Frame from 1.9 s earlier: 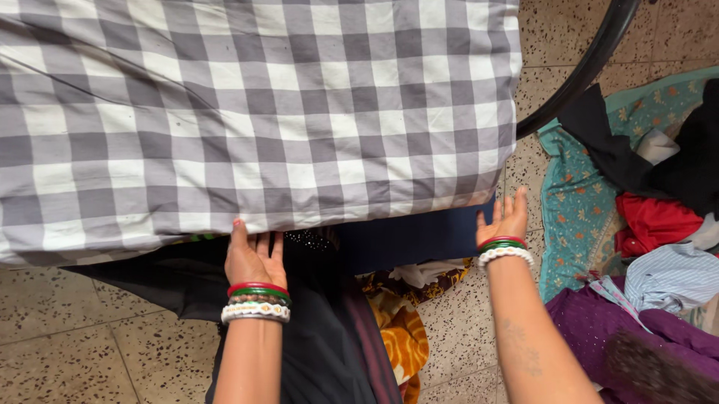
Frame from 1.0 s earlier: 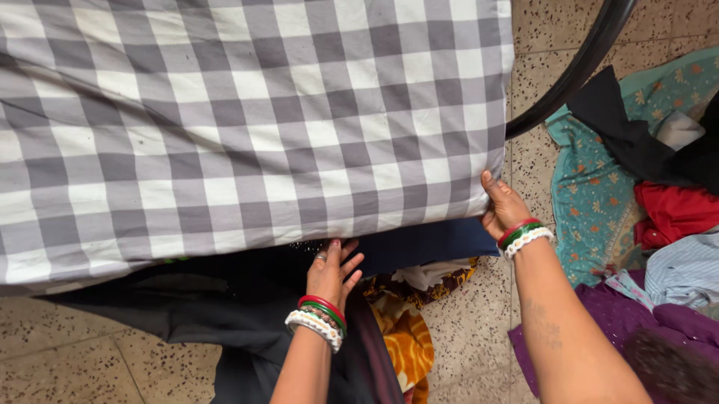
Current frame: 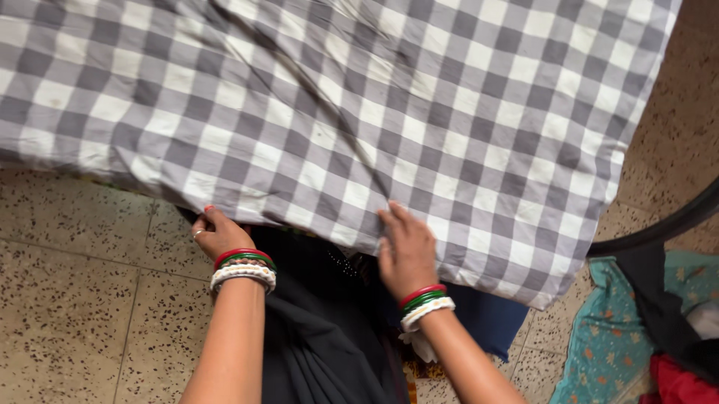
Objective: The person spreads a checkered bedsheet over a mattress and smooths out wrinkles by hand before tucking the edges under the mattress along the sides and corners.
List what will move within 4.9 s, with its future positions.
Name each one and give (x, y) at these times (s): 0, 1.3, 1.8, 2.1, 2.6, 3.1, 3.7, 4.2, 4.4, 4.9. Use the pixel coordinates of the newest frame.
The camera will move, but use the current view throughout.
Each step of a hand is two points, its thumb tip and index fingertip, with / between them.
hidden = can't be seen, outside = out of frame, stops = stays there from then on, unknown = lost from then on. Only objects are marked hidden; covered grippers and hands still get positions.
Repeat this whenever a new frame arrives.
grey and white checkered bedsheet: (348, 118) (179, 101) (203, 113) (201, 103) (210, 121) (188, 117) (159, 95) (208, 66) (227, 67) (241, 57)
left hand: (209, 207)/(212, 212) (78, 174)/(96, 170) (84, 168)/(99, 168) (83, 165)/(95, 170) (52, 148)/(67, 158) (31, 158)/(43, 158) (19, 187)/(34, 185) (77, 208)/(86, 206) (104, 222)/(112, 222) (187, 210)/(192, 220)
right hand: (385, 241)/(384, 209) (242, 200)/(252, 205) (226, 210)/(228, 213) (226, 218)/(230, 214) (265, 225)/(266, 232) (225, 220)/(223, 218) (200, 196)/(217, 203) (241, 231)/(248, 234) (309, 252)/(312, 250) (340, 255)/(336, 263)

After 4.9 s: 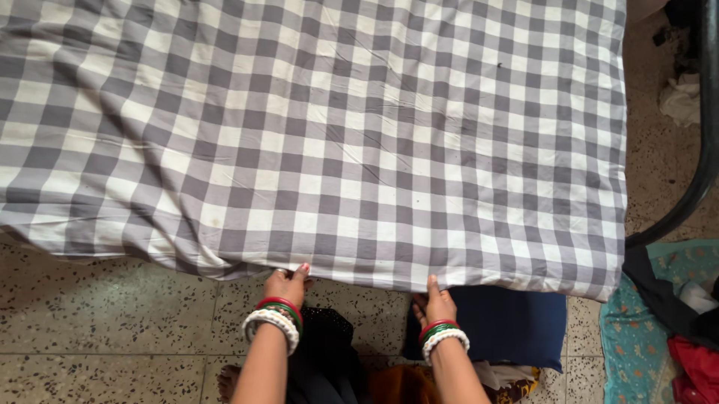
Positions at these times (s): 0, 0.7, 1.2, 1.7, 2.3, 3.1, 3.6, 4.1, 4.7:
grey and white checkered bedsheet: (331, 137) (323, 149) (326, 149) (334, 153) (321, 145) (272, 126) (266, 132) stops
left hand: (306, 266)/(302, 276) (268, 275)/(266, 278) (270, 234)/(264, 254) (261, 240)/(262, 240) (185, 239)/(201, 257) (115, 240)/(116, 246) (116, 235)/(121, 237) (83, 246)/(69, 248) (118, 200)/(122, 216)
right hand: (432, 276)/(426, 286) (397, 270)/(383, 274) (424, 237)/(409, 244) (415, 257)/(413, 250) (351, 261)/(349, 263) (228, 247)/(234, 247) (246, 239)/(254, 246) (240, 250)/(252, 249) (238, 217)/(244, 227)

